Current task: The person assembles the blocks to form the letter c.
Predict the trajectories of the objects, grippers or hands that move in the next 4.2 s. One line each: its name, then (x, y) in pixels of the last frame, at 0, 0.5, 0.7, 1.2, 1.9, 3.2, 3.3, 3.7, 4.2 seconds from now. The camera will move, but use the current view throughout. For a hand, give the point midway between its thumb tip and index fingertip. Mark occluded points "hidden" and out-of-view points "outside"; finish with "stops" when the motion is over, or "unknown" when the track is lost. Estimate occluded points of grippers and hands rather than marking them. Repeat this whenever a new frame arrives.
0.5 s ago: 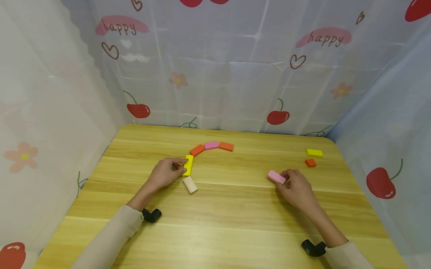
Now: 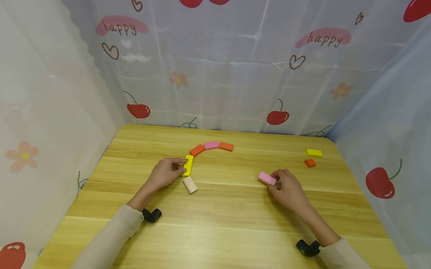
pink rectangular block: (267, 179) (260, 180) (257, 181) (252, 183) (241, 185) (222, 191) (220, 191) (215, 193) (209, 194)
right hand: (272, 182) (265, 183) (263, 184) (257, 186) (246, 188) (227, 194) (226, 194) (220, 194) (215, 196)

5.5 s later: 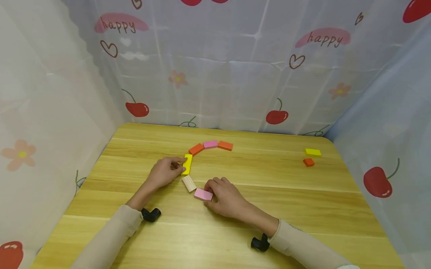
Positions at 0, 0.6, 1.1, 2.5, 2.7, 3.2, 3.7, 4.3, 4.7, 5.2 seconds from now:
right hand: (207, 198) (211, 196) (234, 187) (300, 161) (306, 158) (313, 153) (320, 151) stops

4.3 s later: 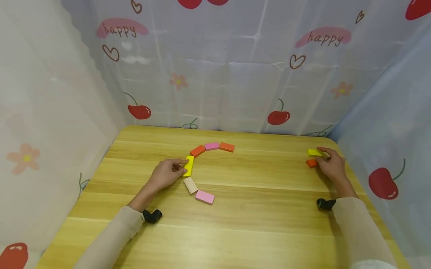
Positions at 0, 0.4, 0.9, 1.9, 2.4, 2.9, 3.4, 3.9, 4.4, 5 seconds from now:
yellow rectangular block: (315, 152) (315, 153) (316, 153) (317, 154) (318, 156) (318, 158) (315, 162) (309, 164) (304, 166) (298, 168)
right hand: (320, 152) (320, 152) (320, 154) (322, 155) (322, 157) (321, 159) (319, 163) (314, 165) (308, 167) (303, 169)

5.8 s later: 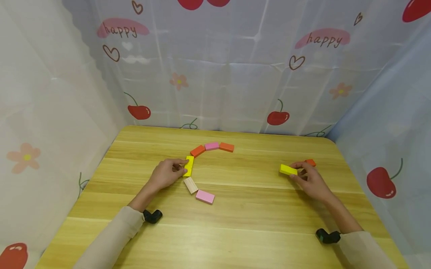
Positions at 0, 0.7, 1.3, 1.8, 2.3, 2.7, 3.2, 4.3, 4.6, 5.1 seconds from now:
yellow rectangular block: (288, 170) (282, 174) (275, 177) (268, 180) (260, 184) (254, 187) (246, 191) (234, 195) (231, 196) (227, 197)
right hand: (293, 171) (286, 175) (278, 178) (271, 181) (264, 185) (257, 187) (250, 192) (238, 196) (235, 196) (231, 197)

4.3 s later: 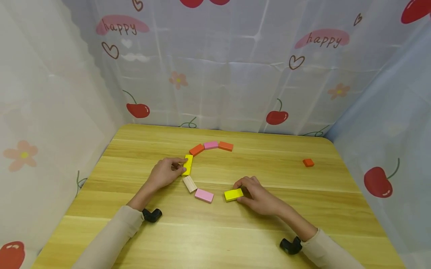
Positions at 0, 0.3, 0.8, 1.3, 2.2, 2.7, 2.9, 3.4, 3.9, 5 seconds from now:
yellow rectangular block: (233, 194) (231, 195) (226, 196) stops
right hand: (237, 195) (234, 195) (230, 196) (228, 197) (227, 197) (229, 196) (234, 196) (253, 188) (274, 179) (307, 169)

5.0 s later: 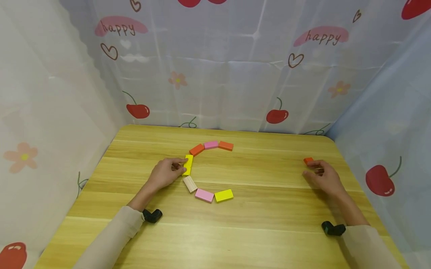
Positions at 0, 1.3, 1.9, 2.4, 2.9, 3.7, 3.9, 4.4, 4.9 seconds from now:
small orange square block: (308, 161) (309, 160) (309, 160) (307, 162) (305, 164) (298, 167) (297, 168) (291, 170) (286, 171)
right hand: (308, 168) (313, 162) (313, 162) (311, 164) (309, 166) (302, 169) (300, 170) (295, 171) (290, 172)

